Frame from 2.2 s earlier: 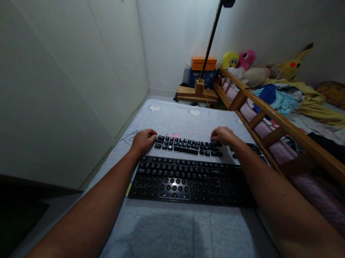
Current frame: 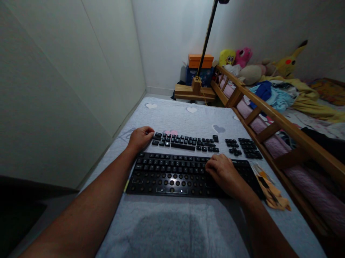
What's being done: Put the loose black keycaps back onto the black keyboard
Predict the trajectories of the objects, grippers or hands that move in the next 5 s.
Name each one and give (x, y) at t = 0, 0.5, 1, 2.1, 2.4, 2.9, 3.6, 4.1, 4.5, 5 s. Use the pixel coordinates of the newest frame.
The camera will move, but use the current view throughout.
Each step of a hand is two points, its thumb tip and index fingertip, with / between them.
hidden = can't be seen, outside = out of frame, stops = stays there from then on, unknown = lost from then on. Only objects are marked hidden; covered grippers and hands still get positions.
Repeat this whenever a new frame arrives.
large black Enter keycap: (216, 138) (216, 138) (216, 138) (216, 138) (216, 138) (216, 138) (216, 138) (225, 147) (222, 161) (221, 164)
right hand: (207, 168)/(206, 172) (207, 167)/(206, 171) (207, 167)/(206, 171) (207, 168)/(207, 171) (221, 159)/(218, 159) (222, 143)/(221, 142) (217, 142)/(213, 137) (226, 151)/(221, 143) (222, 164)/(216, 155) (222, 168)/(215, 158)

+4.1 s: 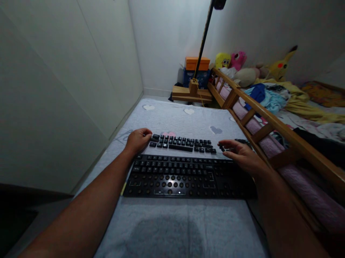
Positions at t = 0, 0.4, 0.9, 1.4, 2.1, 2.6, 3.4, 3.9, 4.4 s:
large black Enter keycap: (222, 148) (218, 161) (218, 165) (218, 165) (217, 169) (207, 174) (203, 176) stops
left hand: (151, 135)/(152, 136) (151, 135)/(152, 136) (151, 135)/(152, 136) (151, 135)/(152, 136) (147, 128)/(147, 127) (196, 171)/(197, 169) (197, 178)/(198, 176) (195, 175)/(198, 178) (195, 175)/(198, 178)
right hand: (222, 152)/(218, 144) (219, 165)/(213, 156) (219, 168)/(212, 159) (221, 168)/(213, 159) (219, 174)/(212, 160) (207, 183)/(202, 166) (202, 186)/(198, 169) stops

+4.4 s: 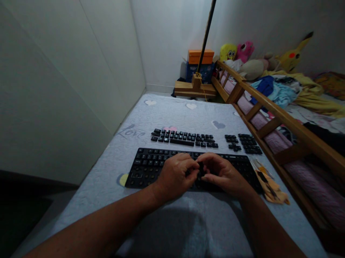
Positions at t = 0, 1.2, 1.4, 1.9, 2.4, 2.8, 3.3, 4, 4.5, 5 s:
large black Enter keycap: (201, 168) (201, 169) (201, 169) (201, 169) (201, 169) (203, 167) (216, 166) stops
left hand: (195, 168)/(198, 171) (196, 169)/(198, 172) (197, 169)/(198, 171) (197, 169)/(199, 170) (197, 168)/(198, 171) (199, 167)/(200, 166) (157, 143)/(159, 141) (142, 135)/(142, 133) stops
right hand: (201, 179)/(198, 163) (201, 178)/(197, 163) (202, 178)/(197, 163) (201, 177)/(198, 163) (201, 177)/(197, 163) (204, 175)/(199, 161) (218, 174)/(213, 161) (217, 173)/(212, 163) (217, 174)/(211, 165) (217, 174)/(209, 166)

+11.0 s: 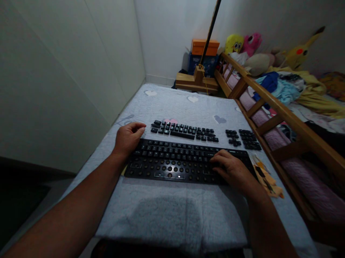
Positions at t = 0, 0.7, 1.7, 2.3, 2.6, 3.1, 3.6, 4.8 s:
right hand: (216, 167)/(211, 166) (216, 168)/(208, 159) (216, 166)/(209, 164) (215, 165)/(211, 163) (215, 166)/(213, 167) (216, 166)/(215, 169) (216, 165)/(209, 163) (216, 167)/(210, 163)

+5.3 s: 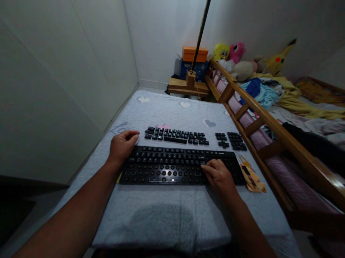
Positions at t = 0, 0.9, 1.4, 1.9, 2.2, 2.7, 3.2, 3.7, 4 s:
right hand: (205, 169)/(199, 169) (204, 169)/(203, 164) (205, 168)/(200, 166) (209, 167)/(204, 168) (214, 145)/(210, 145) (206, 134)/(203, 133) (204, 135)/(201, 134) (209, 132)/(207, 129) (213, 142)/(210, 141)

